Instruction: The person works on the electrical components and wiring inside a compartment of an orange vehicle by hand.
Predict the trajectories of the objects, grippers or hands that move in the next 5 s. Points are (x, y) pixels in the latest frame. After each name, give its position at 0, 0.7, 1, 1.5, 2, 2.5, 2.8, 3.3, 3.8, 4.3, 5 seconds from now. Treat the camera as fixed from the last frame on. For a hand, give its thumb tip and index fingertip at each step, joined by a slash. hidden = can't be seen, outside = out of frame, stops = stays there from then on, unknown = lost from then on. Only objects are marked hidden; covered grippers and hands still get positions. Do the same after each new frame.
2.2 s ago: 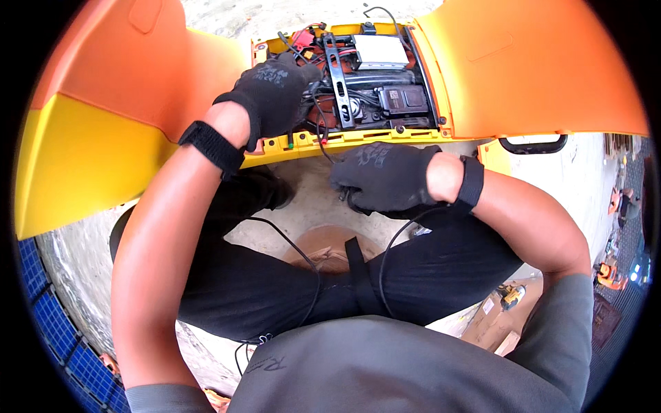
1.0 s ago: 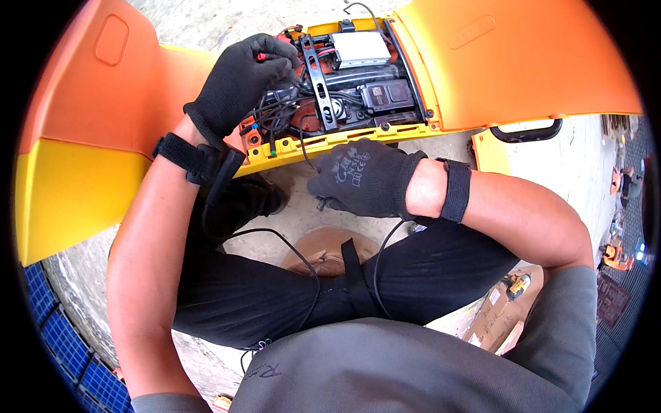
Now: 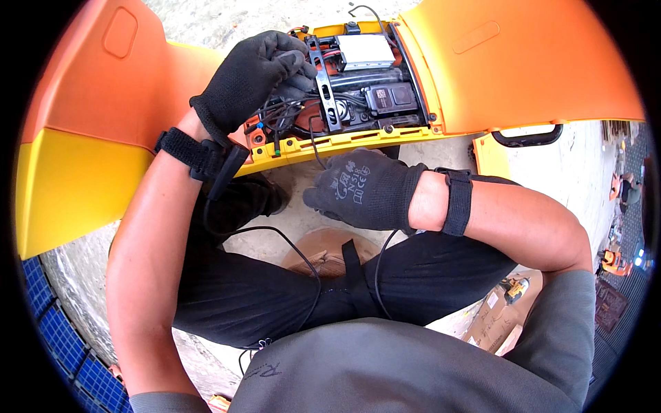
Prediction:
black cable with red socket connector: (297, 54) (325, 62) (323, 74) (304, 68) (302, 132) (290, 73) (303, 109) (307, 102) (309, 114) (318, 119) (317, 121)
black cable with red plug connector: (320, 163) (296, 180) (297, 182) (316, 150) (324, 184) (318, 165) (314, 185) (334, 86) (325, 125) (330, 130) (327, 122)
left hand: (297, 56)/(306, 51) (317, 69)/(326, 66) (317, 81)/(329, 80) (299, 80)/(309, 75) (297, 139)/(309, 119) (289, 89)/(304, 76) (298, 123)/(310, 107) (301, 113)/(313, 97) (302, 117)/(317, 98) (310, 121)/(322, 103) (309, 124)/(320, 104)
right hand: (329, 202)/(328, 199) (313, 189)/(308, 177) (307, 193)/(307, 178) (323, 198)/(318, 189) (330, 230)/(333, 225) (335, 207)/(330, 202) (328, 181)/(319, 174) (341, 106)/(330, 92) (334, 135)/(328, 127) (336, 140)/(332, 128) (334, 134)/(331, 121)

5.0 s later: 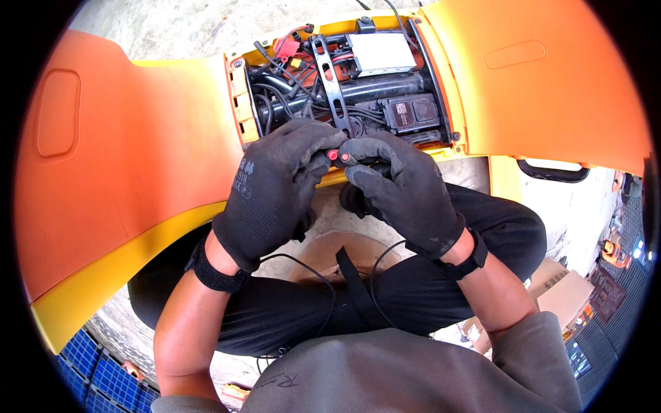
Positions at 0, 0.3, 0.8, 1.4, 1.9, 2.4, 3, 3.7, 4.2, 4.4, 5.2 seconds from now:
black cable with red socket connector: (333, 155) (331, 154) (334, 153) (337, 153) (337, 158) (338, 159) (337, 161) (340, 167) (343, 172) stops
black cable with red plug connector: (345, 157) (343, 155) (345, 152) (348, 155) (348, 159) (348, 161) (350, 162) (352, 167) (354, 171) stops
left hand: (324, 160)/(336, 135) (326, 159)/(337, 136) (319, 160)/(336, 139) (312, 170)/(330, 140) (309, 167)/(328, 146) (312, 170)/(326, 150) (313, 169)/(330, 146) (321, 203)/(332, 158) (322, 202)/(338, 164) stops
right hand: (354, 173)/(349, 155) (354, 169)/(348, 156) (365, 166)/(351, 148) (364, 161)/(357, 155) (363, 163)/(359, 159) (365, 163)/(362, 162) (367, 168)/(357, 161) (366, 169)/(360, 168) (368, 174)/(359, 171) (370, 175)/(360, 174) (363, 175)/(358, 173)

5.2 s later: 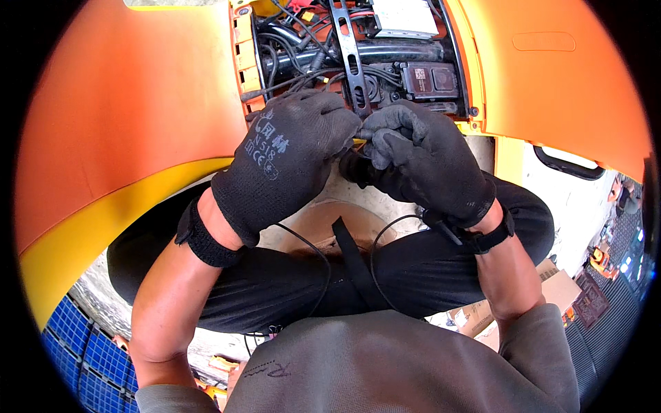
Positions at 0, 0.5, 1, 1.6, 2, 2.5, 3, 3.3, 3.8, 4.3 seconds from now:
black cable with red socket connector: (357, 133) (332, 109) (309, 93) (276, 75) (274, 78) (271, 82) (268, 85) (258, 82) (252, 85) (256, 95)
black cable with red plug connector: (367, 134) (349, 124) (313, 118) (284, 97) hidden hidden hidden hidden hidden hidden
left hand: (330, 164)/(355, 124) (316, 108)/(334, 83) (317, 110)/(303, 110) (258, 44)/(272, 33) (279, 41)/(302, 37) (285, 59)/(297, 56) (251, 85)/(262, 72) (241, 85)/(253, 72) (235, 95)/(235, 78) (239, 105)/(244, 99)
right hand: (379, 136)/(370, 135) (360, 142)/(343, 126) (333, 180)/(317, 143) (331, 207)/(319, 171) (336, 195)/(326, 160) (337, 192)/(327, 156) (353, 129)/(350, 104) (339, 139)/(333, 119) (339, 146)/(335, 125) (343, 128)/(336, 102)

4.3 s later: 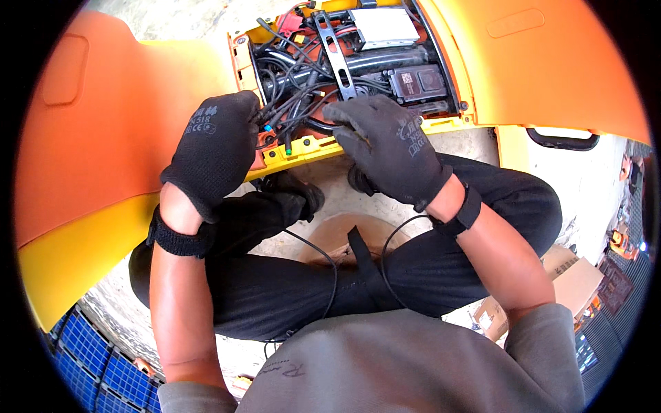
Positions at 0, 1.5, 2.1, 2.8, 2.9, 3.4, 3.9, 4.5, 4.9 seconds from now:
black cable with green socket connector: (288, 151) (315, 75) (299, 94) hidden hidden hidden hidden hidden hidden
black cable with blue connector: (268, 128) (346, 59) (327, 78) (364, 38) (362, 36) hidden hidden (324, 19) (259, 20)
left hand: (247, 125)/(251, 118) (275, 118)/(280, 103) (295, 70)/(302, 60) (273, 68)/(282, 70) (284, 79)/(290, 86) (324, 97)/(334, 85) (278, 84)/(291, 57) (296, 84)/(300, 70) (293, 70)/(298, 62)
right hand: (341, 136)/(332, 113) (320, 72)/(318, 66) (319, 91)/(319, 70) (344, 49)/(343, 52) (342, 46)/(339, 50) (314, 103)/(307, 87) (335, 78)/(315, 73) (371, 59)/(343, 61) (373, 62)/(350, 61)

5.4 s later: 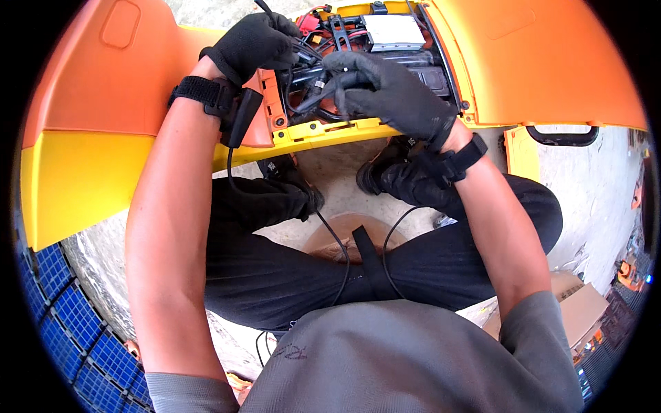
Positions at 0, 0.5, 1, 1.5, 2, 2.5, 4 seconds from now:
black cable with red socket connector: (315, 99) (307, 125) stops
black cable with red plug connector: (302, 109) (302, 141) stops
black cable with blue connector: (259, 3) (273, 5) outside outside (255, 5) (265, 12) (282, 42)
left hand: (292, 44)/(300, 37) (293, 44)/(305, 31) (299, 46)/(304, 37) (300, 39)/(301, 27) (280, 47)/(269, 35) (290, 59)/(303, 48) (311, 85)/(308, 69)
right hand: (345, 97)/(328, 66) (350, 93)/(341, 80) (393, 63)/(393, 58) (384, 82)/(383, 72) (399, 64)/(398, 61) (382, 80)/(384, 72) (315, 110)/(312, 102)

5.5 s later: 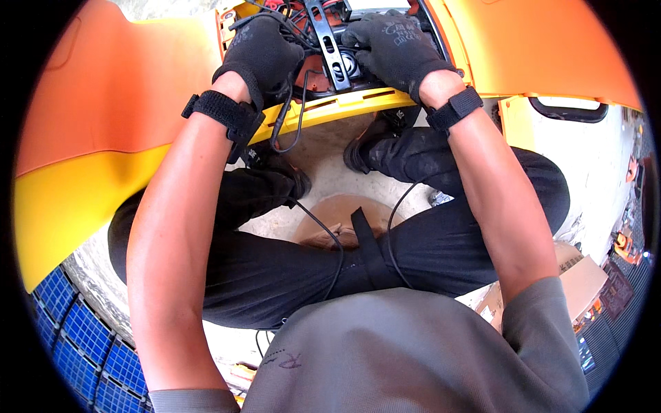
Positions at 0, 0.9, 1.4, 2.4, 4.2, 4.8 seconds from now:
black cable with dark round plug: hidden hidden hidden hidden outside (372, 51)
left hand: (296, 48)/(291, 42) (309, 52)/(298, 45) (289, 47)/(294, 45) (313, 63)/(307, 32) (256, 34)/(271, 19) (264, 40)/(281, 25)
right hand: (359, 50)/(355, 37) (359, 47)/(355, 39) (361, 39)/(355, 37) (322, 21)/outside (360, 5)/outside (371, 63)/(364, 51)

